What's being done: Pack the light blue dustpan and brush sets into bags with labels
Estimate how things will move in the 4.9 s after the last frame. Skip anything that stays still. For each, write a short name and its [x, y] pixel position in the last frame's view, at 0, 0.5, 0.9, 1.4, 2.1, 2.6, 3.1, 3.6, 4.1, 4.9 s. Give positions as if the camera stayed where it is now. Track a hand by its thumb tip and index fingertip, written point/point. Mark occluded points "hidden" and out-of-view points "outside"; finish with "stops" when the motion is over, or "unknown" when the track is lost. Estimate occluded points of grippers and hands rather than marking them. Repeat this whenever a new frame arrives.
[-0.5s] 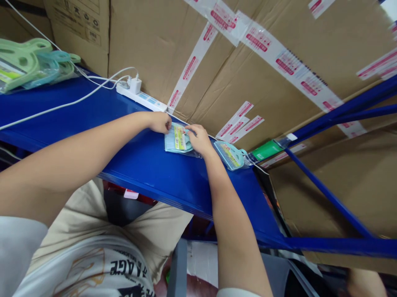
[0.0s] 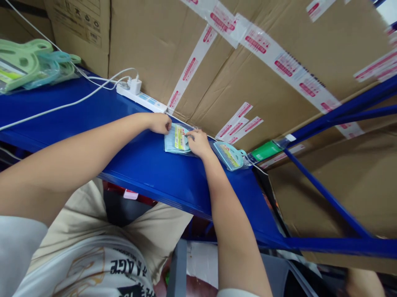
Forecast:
left hand: [166, 136]/[170, 134] [167, 134]/[170, 133] [171, 134]/[171, 133] [170, 138]/[172, 137] [170, 139]/[172, 137] [175, 136]/[171, 137] [176, 136]/[170, 137] [177, 133]/[169, 133] [179, 135]/[170, 133] [174, 135]/[170, 134]
right hand: [187, 136]/[182, 136] [187, 134]/[181, 129] [200, 137]/[198, 135] [186, 133]/[181, 132] [185, 136]/[179, 136] [183, 136]/[175, 135] [184, 136]/[178, 132] [198, 137]/[196, 137] [200, 137]/[198, 139] [205, 146]/[201, 143]

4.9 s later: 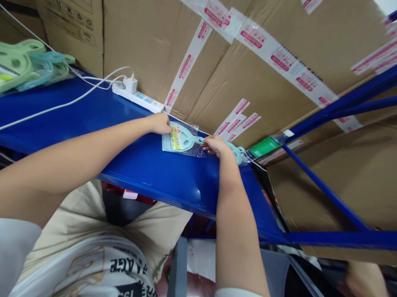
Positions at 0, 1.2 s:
bagged light blue dustpan and brush set: [182, 139] [224, 154]
right hand: [203, 144]/[199, 142] [247, 146]/[245, 143]

